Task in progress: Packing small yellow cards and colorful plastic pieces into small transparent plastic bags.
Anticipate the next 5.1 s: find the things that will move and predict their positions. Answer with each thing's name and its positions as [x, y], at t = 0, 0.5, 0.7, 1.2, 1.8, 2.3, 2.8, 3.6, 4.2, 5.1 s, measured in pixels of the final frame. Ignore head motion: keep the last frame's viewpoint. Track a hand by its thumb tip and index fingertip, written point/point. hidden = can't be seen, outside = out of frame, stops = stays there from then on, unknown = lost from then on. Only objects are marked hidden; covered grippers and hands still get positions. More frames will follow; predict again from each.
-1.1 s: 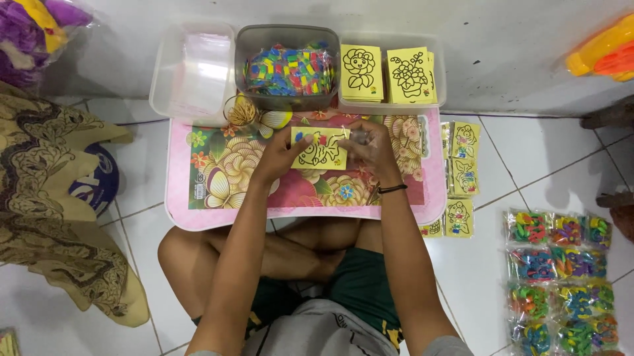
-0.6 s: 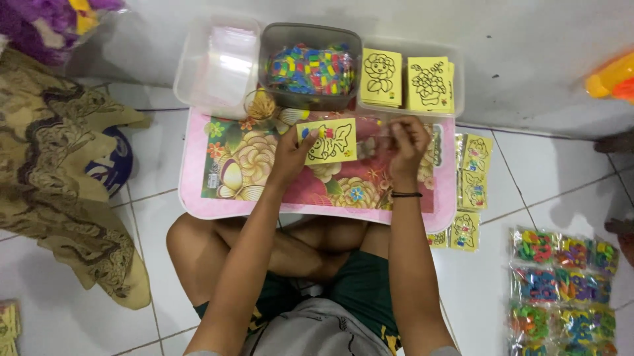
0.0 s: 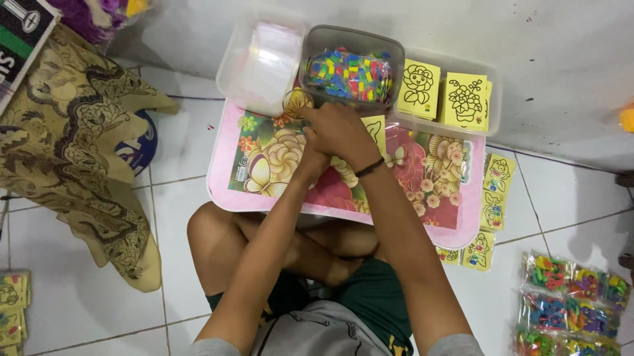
clear bag with yellow fish card and colorful pieces: [371, 133] [375, 135] [354, 157] [358, 145] [357, 147] [357, 143] [355, 141] [357, 140] [369, 137] [363, 167]
left hand: [335, 143]/[338, 130] [335, 146]/[342, 130] [340, 141]/[346, 130] [342, 135]/[347, 134] [339, 135]/[343, 136] [349, 146]/[345, 132] [347, 149]/[343, 132] [348, 147]/[345, 130] [349, 148]/[349, 142] [349, 139]/[354, 145]
right hand: [310, 128]/[301, 110] [309, 119]/[307, 117] [319, 111]/[316, 110] [458, 142]/[461, 141] [379, 159]/[385, 148] [374, 152]/[379, 146] [405, 142]/[388, 142] [394, 157]/[382, 146] [404, 140]/[429, 132] [394, 150]/[412, 131]

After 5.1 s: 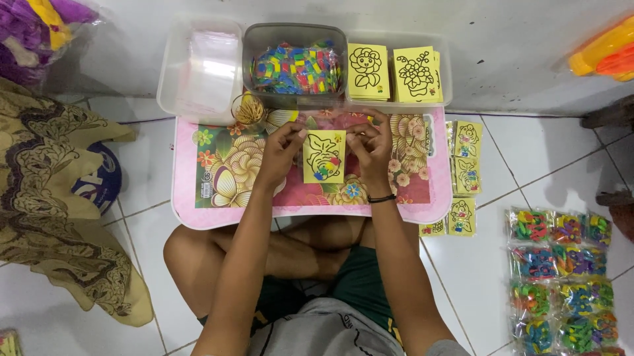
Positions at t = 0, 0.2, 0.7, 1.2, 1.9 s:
left hand: [304, 131]/[311, 135] [301, 128]/[308, 133] [305, 133]/[312, 139] [306, 133]/[314, 128] [305, 134]/[299, 113]
right hand: [352, 133]/[366, 111] [346, 137]/[359, 112] [340, 138]/[338, 126] [348, 130]/[358, 111] [342, 135]/[346, 115]

